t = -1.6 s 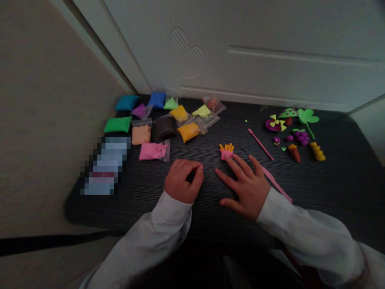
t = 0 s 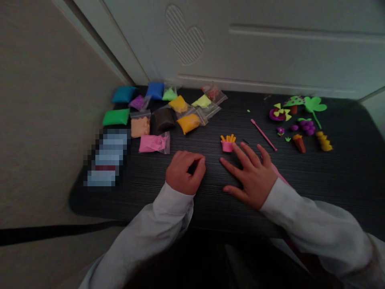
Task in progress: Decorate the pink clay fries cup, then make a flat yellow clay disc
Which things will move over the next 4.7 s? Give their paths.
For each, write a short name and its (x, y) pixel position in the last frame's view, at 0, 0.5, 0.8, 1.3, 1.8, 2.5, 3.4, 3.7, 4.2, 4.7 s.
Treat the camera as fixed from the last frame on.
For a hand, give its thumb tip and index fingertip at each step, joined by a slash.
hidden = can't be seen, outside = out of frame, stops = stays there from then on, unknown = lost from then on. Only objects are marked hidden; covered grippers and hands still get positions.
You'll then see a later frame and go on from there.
right hand: (222, 194)/(220, 164) (221, 195)/(220, 163) (221, 196)/(220, 164) (221, 196)/(220, 164) (221, 195)/(220, 163) (222, 195)/(219, 166) (219, 201)/(216, 169) (219, 201)/(216, 168) (217, 199)/(216, 167) (216, 197)/(215, 166)

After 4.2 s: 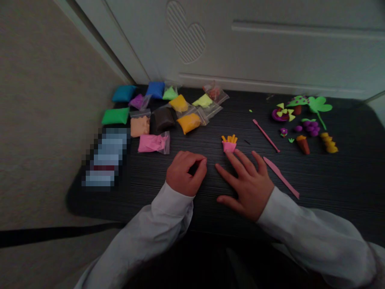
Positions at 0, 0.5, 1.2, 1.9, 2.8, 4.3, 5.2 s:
left hand: (205, 163)/(207, 161) (206, 163)/(208, 161) (211, 168)/(215, 161) (216, 166)/(219, 166) (217, 173)/(220, 172) (213, 172)/(217, 169) (214, 173)/(217, 168)
right hand: (218, 201)/(217, 168) (216, 199)/(216, 167) (249, 167)/(243, 152) (257, 182)/(253, 169) (228, 180)/(227, 173) (226, 176)/(226, 170) (226, 175)/(224, 170)

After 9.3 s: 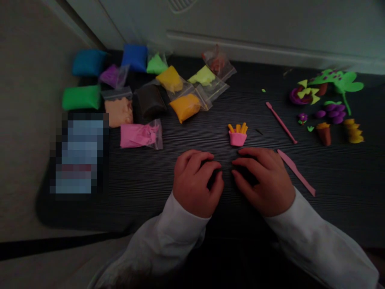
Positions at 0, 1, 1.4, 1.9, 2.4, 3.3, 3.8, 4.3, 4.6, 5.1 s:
right hand: (237, 173)/(234, 163) (232, 176)/(230, 173) (235, 175)/(231, 169) (235, 176)/(232, 172) (234, 174)/(231, 171) (230, 174)/(228, 170) (233, 176)/(232, 168) stops

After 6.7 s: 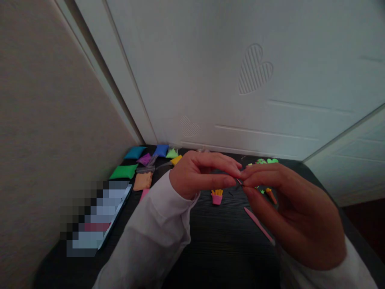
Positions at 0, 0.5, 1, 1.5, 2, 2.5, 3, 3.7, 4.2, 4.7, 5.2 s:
thin black clay strip: (239, 184) (237, 184) (238, 185) (242, 187) (240, 185) (241, 186) (242, 184) (243, 183) (243, 181) (243, 178) (246, 178)
right hand: (250, 197)/(245, 188) (245, 191)/(238, 180) (244, 193)/(239, 181) (248, 201)/(246, 181) (250, 195)/(244, 185) (249, 195)/(246, 182) (252, 192)/(247, 183) (251, 191)/(248, 181) (250, 194)/(249, 181) (251, 194)/(249, 179) (261, 192)/(253, 182)

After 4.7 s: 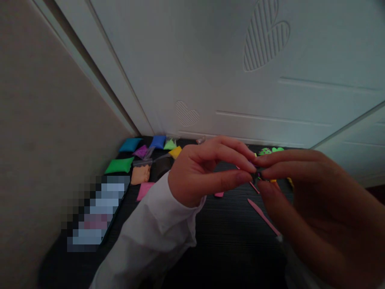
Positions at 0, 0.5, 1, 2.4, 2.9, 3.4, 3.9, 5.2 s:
thin black clay strip: (257, 176) (261, 177) (262, 189) (260, 189) (227, 195) (221, 191) (222, 190) (222, 198)
left hand: (249, 183)/(257, 174) (250, 188)/(259, 179) (254, 194)/(259, 189) (253, 191)/(261, 187) (214, 183)/(217, 179) (204, 180)/(206, 180) (214, 192)/(215, 189) (218, 203)/(220, 198)
right hand: (265, 195)/(265, 178) (282, 195)/(272, 182) (271, 199)/(267, 183) (272, 198)/(266, 190) (233, 199)/(228, 195) (226, 195)/(223, 192) (229, 196)/(224, 192) (229, 207)/(231, 200)

